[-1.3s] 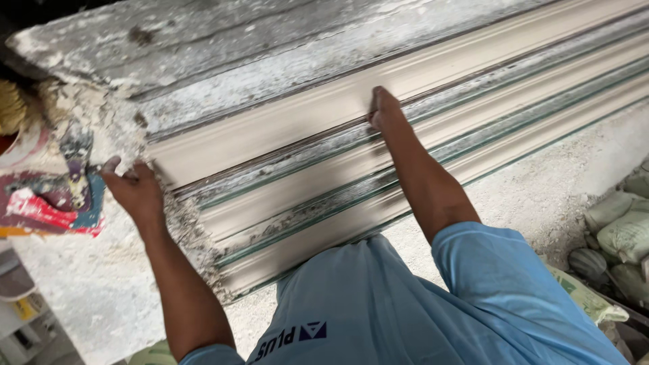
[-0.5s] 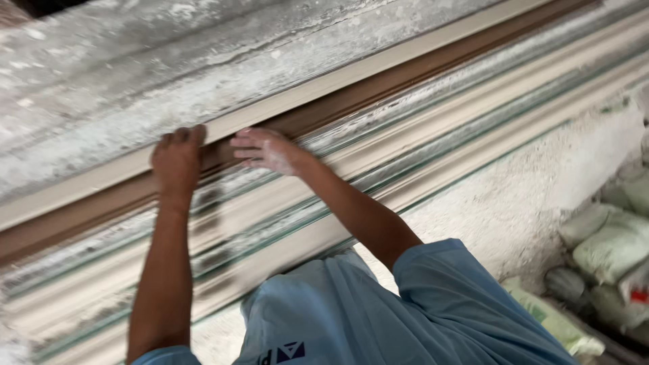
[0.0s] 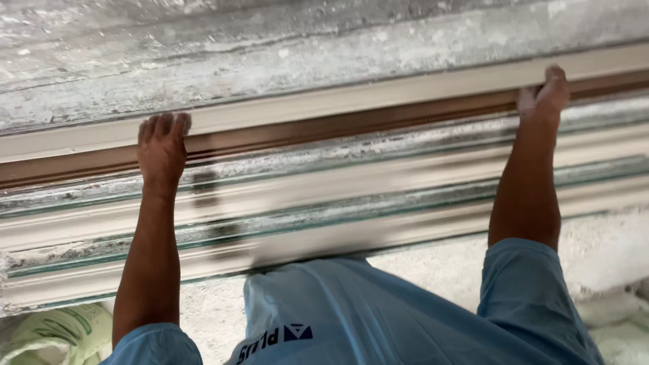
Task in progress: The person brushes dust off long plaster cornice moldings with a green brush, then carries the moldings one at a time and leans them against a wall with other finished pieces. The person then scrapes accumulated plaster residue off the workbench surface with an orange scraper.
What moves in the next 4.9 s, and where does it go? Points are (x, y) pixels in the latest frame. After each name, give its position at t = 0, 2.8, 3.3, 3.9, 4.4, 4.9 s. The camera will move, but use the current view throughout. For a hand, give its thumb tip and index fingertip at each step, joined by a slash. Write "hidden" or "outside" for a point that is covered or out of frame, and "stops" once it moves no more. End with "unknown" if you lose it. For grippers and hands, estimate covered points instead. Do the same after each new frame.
wide white plaster cornice molding: (340, 100) (502, 159) (447, 178) outside outside outside
right hand: (562, 47)/(553, 43) (380, 291)/(376, 295) (388, 300)/(375, 296) outside outside outside

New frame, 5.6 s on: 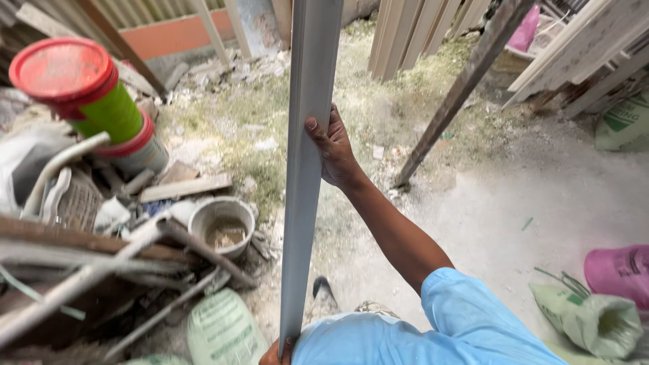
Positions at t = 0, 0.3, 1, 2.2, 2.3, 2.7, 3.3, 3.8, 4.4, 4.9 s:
wide white plaster cornice molding: (307, 152) (311, 73) outside outside outside outside outside outside outside outside
left hand: (291, 334)/(292, 325) (291, 243)/(290, 239) (308, 102)/(304, 103) outside outside outside outside outside outside outside
right hand: (312, 123)/(310, 110) outside outside outside outside outside outside outside outside outside

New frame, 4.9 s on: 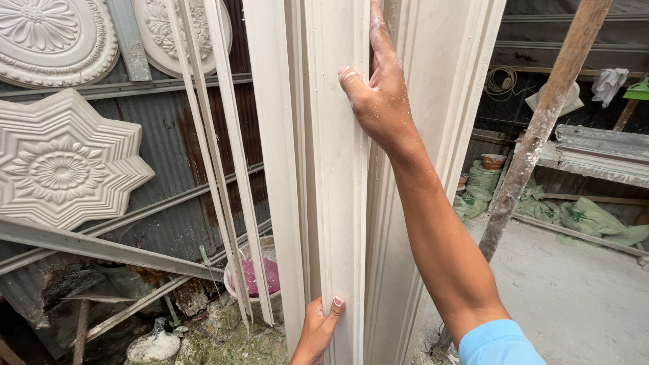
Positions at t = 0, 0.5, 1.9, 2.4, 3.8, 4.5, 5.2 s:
wide white plaster cornice molding: (341, 172) (340, 193) (293, 217) hidden hidden hidden hidden
left hand: (339, 298)/(346, 305) (333, 295)/(335, 303) outside outside (627, 240)/(623, 245) (592, 190)/(587, 193) (555, 180)/(551, 180)
right hand: (346, 76)/(369, 3) (343, 126)/(373, 78) outside outside outside (643, 207)/(637, 210) (648, 193)/(646, 194)

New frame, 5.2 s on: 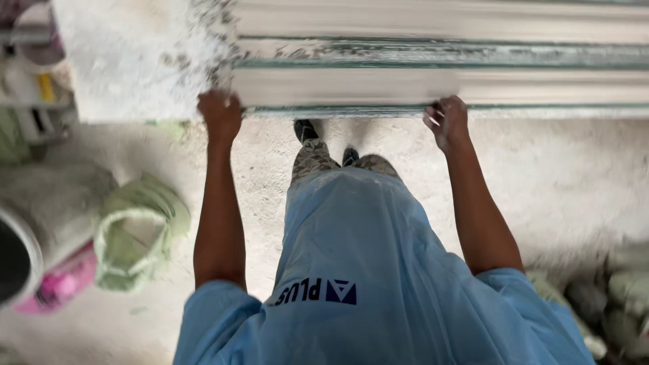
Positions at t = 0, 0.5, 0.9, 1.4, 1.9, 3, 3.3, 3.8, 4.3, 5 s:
narrow white plaster cornice molding: (487, 86) (480, 101) (485, 98) (494, 98) (503, 108) (470, 102) (498, 129) stops
narrow white plaster cornice molding: (487, 22) (487, 22) (487, 22) (487, 22) (487, 22) (487, 22) (487, 22) (487, 22) (510, 40) (545, 32)
left hand: (236, 90)/(228, 89) (225, 102)/(217, 110) (241, 84)/(225, 66) (418, 96)/(435, 82) (388, 107)/(407, 88) (396, 87)/(398, 76) (403, 69)/(395, 52) (225, 13)/(182, 11) (194, 11)/outside (465, 37)/(475, 15)
right hand: (449, 91)/(442, 95) (454, 101)/(451, 105) (457, 84)/(453, 101) (465, 83)/(449, 93) outside outside (648, 32)/outside (510, 29)/(506, 33) (530, 27)/(525, 36) (529, 18)/(513, 26)

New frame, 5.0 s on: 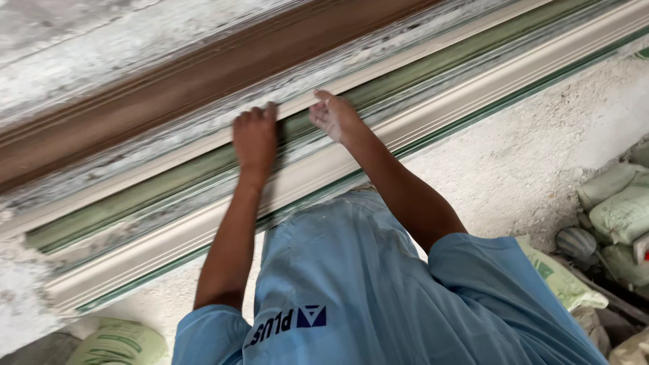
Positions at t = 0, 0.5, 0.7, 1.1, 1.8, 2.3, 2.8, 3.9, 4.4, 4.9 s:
narrow white plaster cornice molding: (380, 137) (380, 137) (380, 137) (380, 137) (380, 148) (382, 143) (386, 162) outside (331, 31) (396, 68)
narrow white plaster cornice molding: (350, 81) (366, 88) (376, 104) (389, 144) (369, 142) (371, 140) (376, 158) outside outside (369, 18)
left hand: (271, 125)/(267, 106) (253, 144)/(256, 136) (249, 162)/(255, 156) (275, 217)/(273, 215) (276, 189)/(267, 178) (241, 204)/(252, 211) (245, 243)/(253, 250) unknown
right hand: (319, 85)/(319, 87) outside outside (593, 62)/(611, 59) (556, 41)/(570, 31) (580, 30)/(576, 40) (593, 69)/(617, 72) (391, 220)/(387, 220) (412, 217)/(403, 223) (515, 228)/(478, 191)

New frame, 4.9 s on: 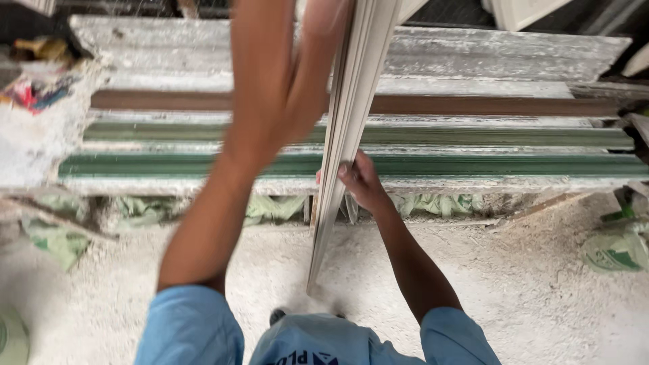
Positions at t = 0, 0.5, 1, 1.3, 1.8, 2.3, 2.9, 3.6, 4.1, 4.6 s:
narrow white plaster cornice molding: (338, 137) (331, 142) (137, 254) outside hidden hidden hidden hidden hidden hidden
narrow white plaster cornice molding: (347, 137) (338, 144) (138, 264) outside hidden hidden hidden hidden hidden hidden
left hand: (273, 98)/(298, 48) (316, 259)/(306, 248) (228, 363)/(222, 353) outside outside outside unknown
right hand: (343, 168)/(334, 157) (327, 178)/(319, 162) outside/(56, 352) outside unknown

